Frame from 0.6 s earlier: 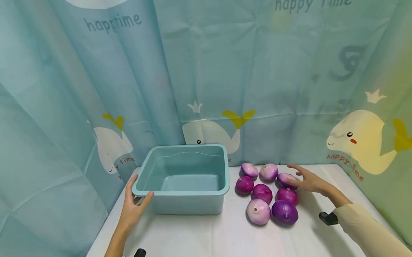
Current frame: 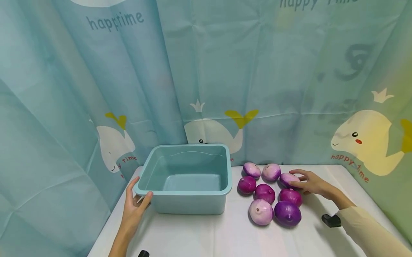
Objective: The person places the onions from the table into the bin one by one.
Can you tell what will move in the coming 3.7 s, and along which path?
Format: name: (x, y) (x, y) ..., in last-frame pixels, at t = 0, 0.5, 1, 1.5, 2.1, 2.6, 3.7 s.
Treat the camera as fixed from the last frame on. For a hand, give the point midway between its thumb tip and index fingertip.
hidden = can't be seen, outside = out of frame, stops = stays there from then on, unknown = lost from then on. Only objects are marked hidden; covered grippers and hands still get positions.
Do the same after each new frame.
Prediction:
purple and white onion: (289, 181) (290, 181) (295, 175) (290, 153) (284, 138) (260, 139) (202, 150)
right hand: (291, 180) (292, 181) (293, 175) (290, 154) (283, 140) (259, 141) (200, 154)

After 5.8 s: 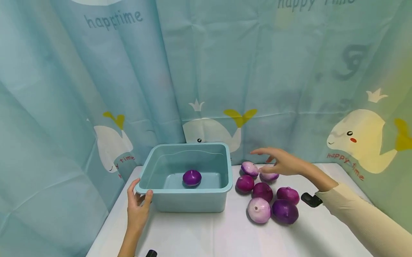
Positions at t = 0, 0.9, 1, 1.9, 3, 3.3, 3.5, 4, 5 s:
magenta onion: (288, 195) (288, 195) (288, 195) (286, 194) (287, 168) (281, 151) (277, 144) (271, 134) (248, 136)
right hand: (256, 163) (291, 192) (290, 193) (287, 194) (285, 171) (280, 154) (276, 147) (271, 137) (247, 138)

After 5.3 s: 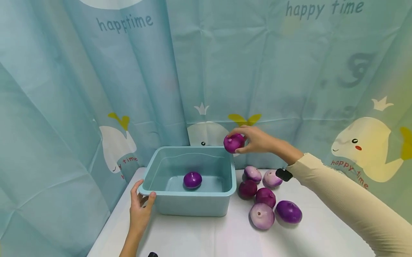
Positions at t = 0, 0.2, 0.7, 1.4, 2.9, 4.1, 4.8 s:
magenta onion: (234, 143) (225, 144) (204, 149) (197, 155) (205, 188) stops
right hand: (232, 145) (222, 148) (201, 152) (194, 157) (242, 167) (288, 209) (289, 211)

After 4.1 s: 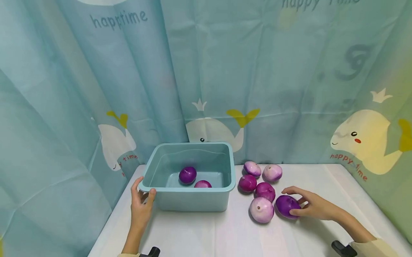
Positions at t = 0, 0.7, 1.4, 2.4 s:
dark purple onion: (288, 206) (288, 205) (288, 205) (282, 143)
right hand: (287, 203) (288, 205) (287, 205) (279, 143)

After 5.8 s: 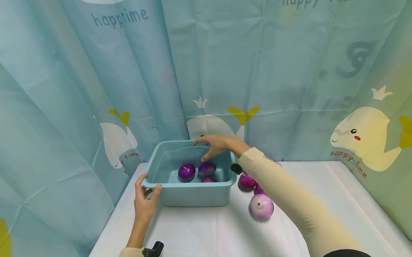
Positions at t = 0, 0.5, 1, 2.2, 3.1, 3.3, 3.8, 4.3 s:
pale pink onion: (275, 169) (275, 169) (275, 169) (273, 169) (273, 170) (273, 171) (274, 158) (271, 136)
right hand: (198, 153) (216, 147) (248, 150) (272, 169) (272, 172) (273, 171) (273, 159) (271, 138)

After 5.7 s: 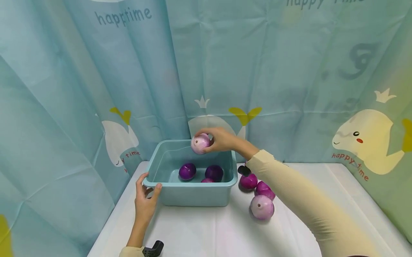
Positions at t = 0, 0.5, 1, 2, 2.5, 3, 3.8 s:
pale pink onion: (201, 143) (192, 149) (194, 154) (201, 170) stops
right hand: (199, 145) (189, 150) (191, 152) (217, 149) (249, 159) (264, 178) (265, 191)

